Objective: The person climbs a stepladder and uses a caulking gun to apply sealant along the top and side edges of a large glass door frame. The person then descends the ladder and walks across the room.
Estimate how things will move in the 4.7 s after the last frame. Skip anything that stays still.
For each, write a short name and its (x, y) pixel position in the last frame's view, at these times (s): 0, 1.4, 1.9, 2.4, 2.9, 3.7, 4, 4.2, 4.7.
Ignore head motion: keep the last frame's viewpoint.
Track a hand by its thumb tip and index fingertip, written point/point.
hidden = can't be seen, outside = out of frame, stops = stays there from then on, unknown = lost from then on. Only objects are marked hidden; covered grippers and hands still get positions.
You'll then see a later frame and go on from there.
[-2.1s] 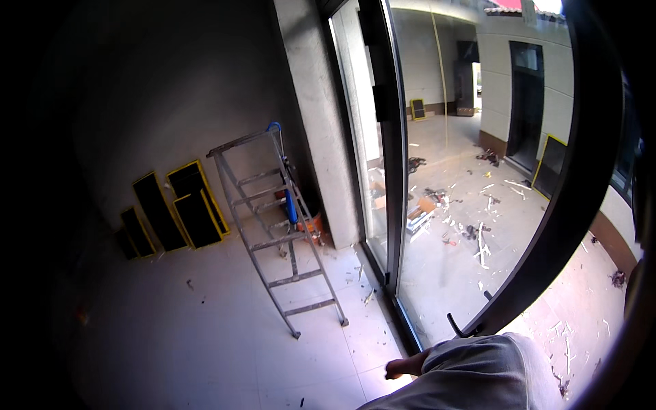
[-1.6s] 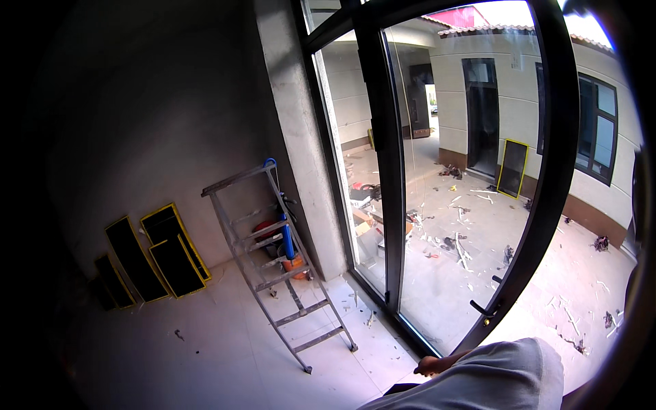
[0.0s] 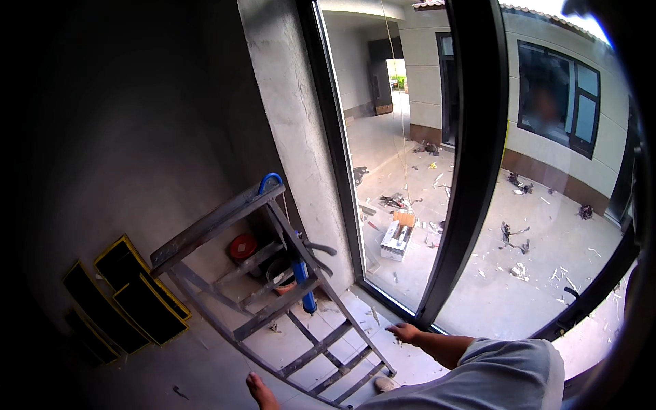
gray metal stepladder: (275, 305) (309, 348) (342, 389) outside outside outside outside outside outside
blue caulking gun: (302, 275) (363, 309) (409, 357) (438, 391) (460, 398) hidden hidden hidden hidden
left hand: (253, 375)/(251, 374) outside outside outside outside unknown
right hand: (387, 328)/(392, 333) (407, 347)/(399, 356) (453, 378)/(442, 385) outside outside unknown

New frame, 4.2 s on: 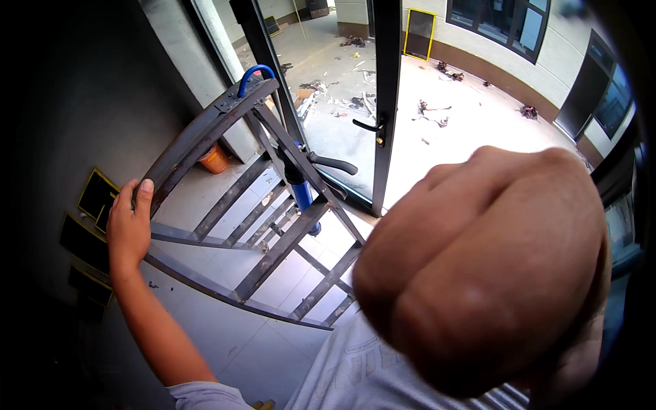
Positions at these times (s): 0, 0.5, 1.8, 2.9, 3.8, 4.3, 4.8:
gray metal stepladder: (269, 231) (275, 223) (337, 225) (264, 206) (249, 190) (257, 205) (298, 252)
left hand: (146, 180)/(134, 183) (164, 168)/(150, 168) (178, 215)/(161, 207) (240, 229)/(205, 202) (229, 302)/(200, 256) (226, 284)/(205, 257) (217, 80)/(217, 76)
right hand: outside/(427, 344) (540, 333)/(428, 319) (224, 158)/(237, 147) (288, 142)/(290, 134) (272, 161)/(273, 150) (273, 182)/(271, 174) (290, 152)/(287, 133)

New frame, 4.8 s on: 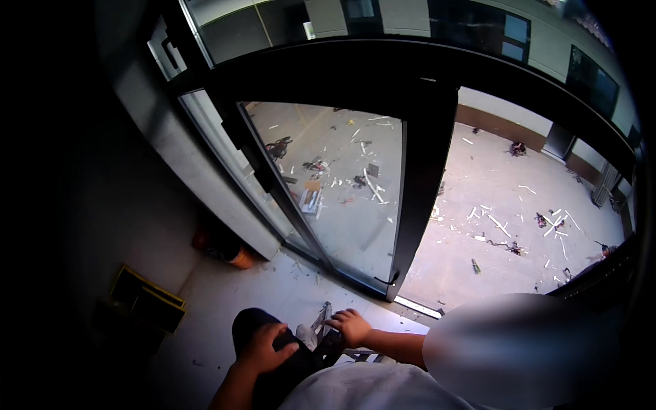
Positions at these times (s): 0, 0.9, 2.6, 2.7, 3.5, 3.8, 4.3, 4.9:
blue caulking gun: hidden (360, 337) (344, 283) (340, 279) (340, 259) (344, 262) (351, 275) (320, 271)
left hand: (296, 346)/(285, 327) (311, 301)/(307, 279) (301, 278)/(301, 272) (302, 278)/(304, 274) (300, 257)/(317, 257) (314, 280)/(322, 277) (315, 298)/(317, 286) (270, 250)/(292, 254)
right hand: (335, 338)/(329, 321) (354, 339)/(362, 332) (348, 292)/(362, 288) (351, 291)/(365, 286) (447, 322)/(429, 311) (431, 323)/(409, 330) (418, 325)/(402, 336) (360, 314)/(366, 313)

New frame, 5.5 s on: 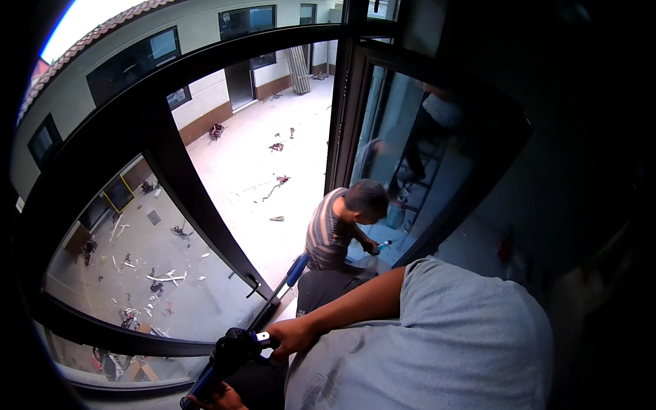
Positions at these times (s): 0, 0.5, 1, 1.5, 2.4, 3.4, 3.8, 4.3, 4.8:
blue caulking gun: (226, 361) (226, 347) (227, 358) (224, 363) (237, 349) (169, 347) (139, 347) (124, 308) (101, 269)
left hand: (188, 395)/(195, 384) (191, 390)/(197, 384) (193, 391)/(197, 372) (192, 392)/(200, 376) (199, 388)/(201, 366) (135, 375)/(143, 347) (99, 369)/(109, 339) (61, 333)/(74, 292) (43, 294)/(63, 274)
right hand: (275, 360)/(263, 357) (269, 351)/(268, 349) (274, 353)/(266, 350) (276, 346)/(270, 343) (296, 320)/(281, 318) (258, 302)/(235, 291) (259, 314)/(236, 295) (294, 257)/(266, 263) (282, 273)/(250, 279)

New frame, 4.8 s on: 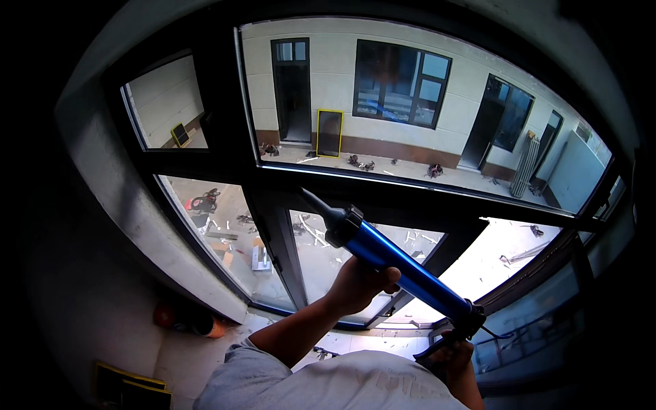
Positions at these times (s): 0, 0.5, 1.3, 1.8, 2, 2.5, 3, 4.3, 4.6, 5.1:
blue caulking gun: (395, 263) (392, 197) (465, 104) (472, 105) (452, 113) (447, 120) (434, 120) (447, 180) (448, 227) (405, 168)
left hand: (395, 274)/(392, 259) (346, 161)/(354, 154) (397, 23)/(407, 40) (380, 8)/(422, 23) (376, 11)/(406, 32) (399, 17)/(404, 36) (386, 36)/(394, 47) (472, 202)/(456, 176) (472, 272)/(461, 234) (371, 138)/(375, 135)
right hand: (459, 340)/(444, 330) (459, 320)/(476, 281) (510, 250)/(516, 234) (532, 253)/(552, 214) (516, 270)/(560, 210) (507, 274)/(550, 214) (505, 272)/(533, 224) (512, 297)/(494, 283) (483, 315)/(456, 314) (476, 301)/(463, 272)

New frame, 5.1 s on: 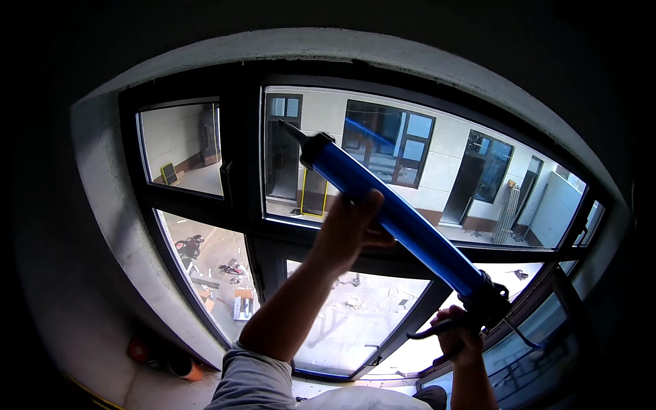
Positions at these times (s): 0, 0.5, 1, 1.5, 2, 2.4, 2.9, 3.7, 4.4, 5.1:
blue caulking gun: (400, 220) (347, 188) (321, 182) (308, 182) (311, 177) (322, 195) (319, 239) (318, 278) (325, 249) (322, 208)
left hand: (377, 196)/(375, 193) (300, 128)/(303, 141) (278, 119)/(285, 128) (268, 124)/(295, 128) (270, 119)/(294, 124) (273, 140)/(294, 142) (279, 197)/(295, 197) (282, 247)/(300, 244) (280, 226)/(297, 217) (277, 211)/(298, 200)
right hand: (466, 328)/(451, 305) (385, 295)/(381, 266) (352, 287)/(354, 268) (347, 293)/(352, 269) (354, 284)/(359, 266) (367, 296)/(373, 280) (377, 322)/(379, 310) (379, 344)/(376, 328) (405, 320)/(402, 290) (420, 245)/(417, 243)

